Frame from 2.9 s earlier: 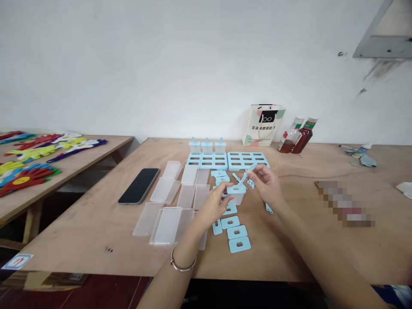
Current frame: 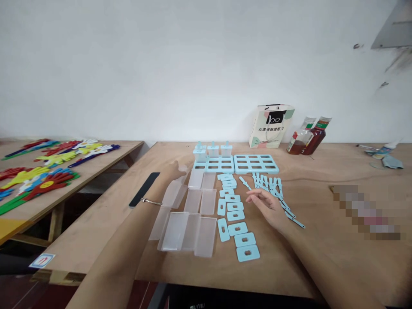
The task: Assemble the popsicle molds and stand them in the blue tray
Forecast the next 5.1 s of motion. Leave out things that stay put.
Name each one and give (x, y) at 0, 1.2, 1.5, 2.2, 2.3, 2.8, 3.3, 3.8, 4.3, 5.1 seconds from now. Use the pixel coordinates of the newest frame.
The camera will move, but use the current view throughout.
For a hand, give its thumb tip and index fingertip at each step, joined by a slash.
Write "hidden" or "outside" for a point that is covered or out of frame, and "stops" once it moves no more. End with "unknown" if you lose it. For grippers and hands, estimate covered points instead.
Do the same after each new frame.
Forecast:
light blue slotted lid: (248, 252) (249, 244) (259, 238) (256, 194) (245, 193) (238, 198) stops
light blue popsicle stick: (245, 183) (245, 183) (245, 183) (245, 183) (245, 183) (245, 183) (245, 183) (245, 182) (244, 190) (238, 191)
right hand: (252, 195)/(248, 195) (254, 254)/(247, 241) (265, 242)/(258, 237) (260, 202)/(269, 196) (251, 199)/(258, 192) (242, 201)/(237, 195) (246, 179)/(246, 177) (242, 181)/(247, 182) (246, 183)/(244, 186) (238, 203)/(237, 195)

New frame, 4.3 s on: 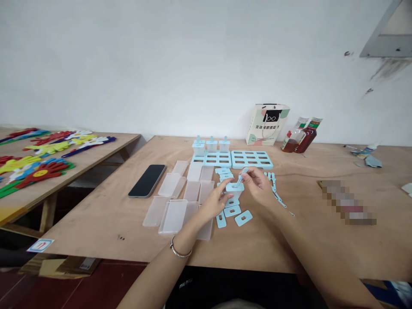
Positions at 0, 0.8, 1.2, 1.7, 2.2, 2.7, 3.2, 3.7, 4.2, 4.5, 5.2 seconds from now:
translucent popsicle cup: (234, 195) (233, 193) (229, 164) (211, 150) stops
light blue slotted lid: (235, 186) (234, 185) (230, 154) (211, 143) stops
light blue popsicle stick: (241, 178) (235, 181) (231, 150) (211, 140) stops
translucent popsicle cup: (194, 172) (194, 172) (194, 172) (194, 172) (194, 172) (194, 172) (200, 156) (234, 186) (235, 188) stops
light blue slotted lid: (243, 218) (243, 218) (243, 218) (243, 218) (243, 218) (243, 218) (243, 218) (243, 218) (243, 219) (243, 215) (236, 184)
left hand: (231, 194)/(236, 179) (232, 194)/(233, 179) (232, 196)/(226, 180) (233, 199)/(232, 187) (233, 198)/(234, 188) (200, 165)/(195, 162) (208, 162)/(198, 153) (236, 189)/(239, 179) (233, 196)/(232, 191) (232, 196)/(231, 191) (232, 196)/(234, 187)
right hand: (243, 173)/(241, 176) (235, 192)/(234, 185) (231, 165)/(233, 163) (214, 150)/(214, 149) (214, 153)/(214, 151) (245, 169)/(244, 172) (253, 182)/(253, 185) (255, 234)/(246, 212) (251, 226)/(247, 215) (250, 221)/(246, 213) (242, 188)/(237, 182)

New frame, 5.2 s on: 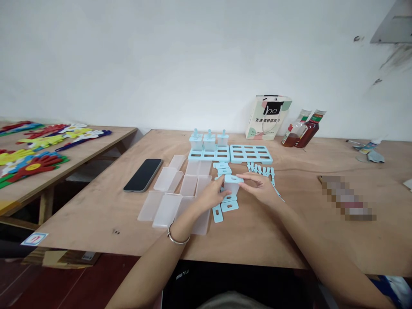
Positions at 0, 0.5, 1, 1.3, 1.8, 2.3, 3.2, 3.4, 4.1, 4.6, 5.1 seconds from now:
translucent popsicle cup: (232, 186) (231, 188) (232, 188) (232, 188) (232, 188) (231, 188) (228, 146) (224, 145) stops
light blue slotted lid: (234, 179) (231, 180) (233, 180) (233, 179) (233, 179) (231, 179) (230, 137) (224, 137) stops
light blue popsicle stick: hidden hidden (273, 174) (273, 173) (274, 156) (233, 174) (231, 133) (225, 133) stops
translucent popsicle cup: (165, 179) (165, 179) (165, 179) (165, 179) (165, 179) (165, 179) (165, 179) (165, 179) (165, 179) (162, 180) (201, 169)
left hand: (229, 191)/(232, 182) (230, 192)/(233, 182) (229, 192)/(230, 183) (229, 192)/(230, 183) (230, 192)/(231, 182) (230, 192)/(233, 182) (231, 190)/(227, 179) (232, 192)/(230, 184) (230, 185)/(229, 179) (176, 172)/(164, 167) (209, 162)/(205, 157)
right hand: (239, 183)/(235, 177) (235, 183)/(233, 182) (269, 165)/(268, 166) (270, 174)/(277, 177) (272, 157)/(274, 159) (235, 175)/(235, 178) (232, 146)/(232, 144) (228, 144)/(227, 142) (226, 147)/(226, 144) (249, 162)/(247, 161) (238, 195)/(238, 196)

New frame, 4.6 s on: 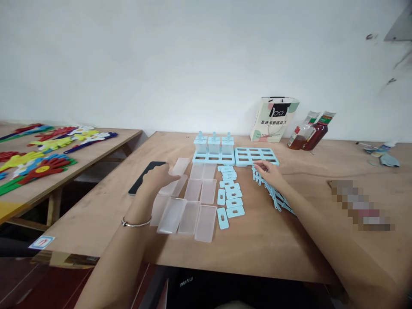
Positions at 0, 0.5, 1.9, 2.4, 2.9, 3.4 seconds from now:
translucent popsicle cup: (167, 184) (207, 173) (249, 203) (245, 202) stops
light blue slotted lid: (235, 211) (235, 211) (253, 191) (248, 193) stops
left hand: (181, 176)/(169, 171) (215, 167)/(211, 161) (251, 208)/(247, 204) (248, 205)/(245, 200) stops
right hand: (255, 166)/(253, 165) (245, 200)/(244, 201) (259, 195)/(265, 186) (250, 198)/(247, 191) (268, 182)/(265, 174) (268, 190)/(278, 193)

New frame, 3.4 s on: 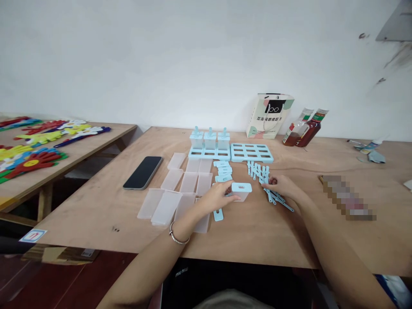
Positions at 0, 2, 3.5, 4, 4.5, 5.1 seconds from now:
translucent popsicle cup: (240, 195) (235, 160) (195, 148) stops
light blue slotted lid: (241, 187) (238, 148) (195, 141) stops
light blue popsicle stick: (267, 186) (240, 142) (195, 138) stops
translucent popsicle cup: (176, 160) (176, 160) (176, 159) (182, 141) (241, 198) (240, 193)
light blue slotted lid: hidden hidden hidden (228, 184) (231, 181) (235, 179)
left hand: (240, 198)/(239, 192) (238, 196)/(237, 190) (183, 160)/(175, 155) (188, 149)/(179, 130) (248, 207)/(248, 184) (237, 197)/(244, 182)
right hand: (262, 185)/(271, 187) (239, 159)/(242, 158) (214, 152)/(212, 151) (231, 176)/(230, 173) (230, 180)/(227, 176) (231, 178)/(231, 176)

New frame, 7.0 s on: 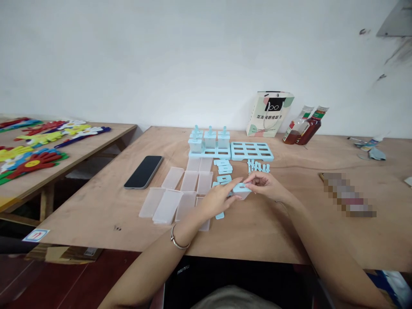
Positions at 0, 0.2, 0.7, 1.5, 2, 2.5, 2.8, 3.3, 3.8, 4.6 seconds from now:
translucent popsicle cup: (240, 194) (240, 194) (240, 194) (241, 195) (239, 195) (234, 185) (210, 145) (210, 147) stops
light blue slotted lid: (241, 187) (242, 187) (242, 187) (243, 187) (242, 187) (237, 176) (211, 136) (211, 140) stops
light blue popsicle stick: hidden hidden (268, 171) (269, 162) (244, 181) (237, 171) (212, 131) (211, 135) stops
left hand: (240, 196)/(244, 179) (239, 196)/(244, 178) (238, 196)/(243, 177) (238, 196)/(243, 176) (245, 199)/(243, 178) (233, 181)/(235, 176) (211, 143)/(210, 141) (206, 144)/(207, 143) (197, 146)/(197, 146) unknown
right hand: (246, 185)/(244, 185) (246, 185)/(243, 185) (264, 174)/(267, 176) (271, 162)/(269, 163) (242, 185)/(243, 188) (250, 178)/(248, 170) (247, 176)/(245, 176) (236, 189)/(234, 190) (235, 190)/(231, 187) (236, 195)/(235, 196)

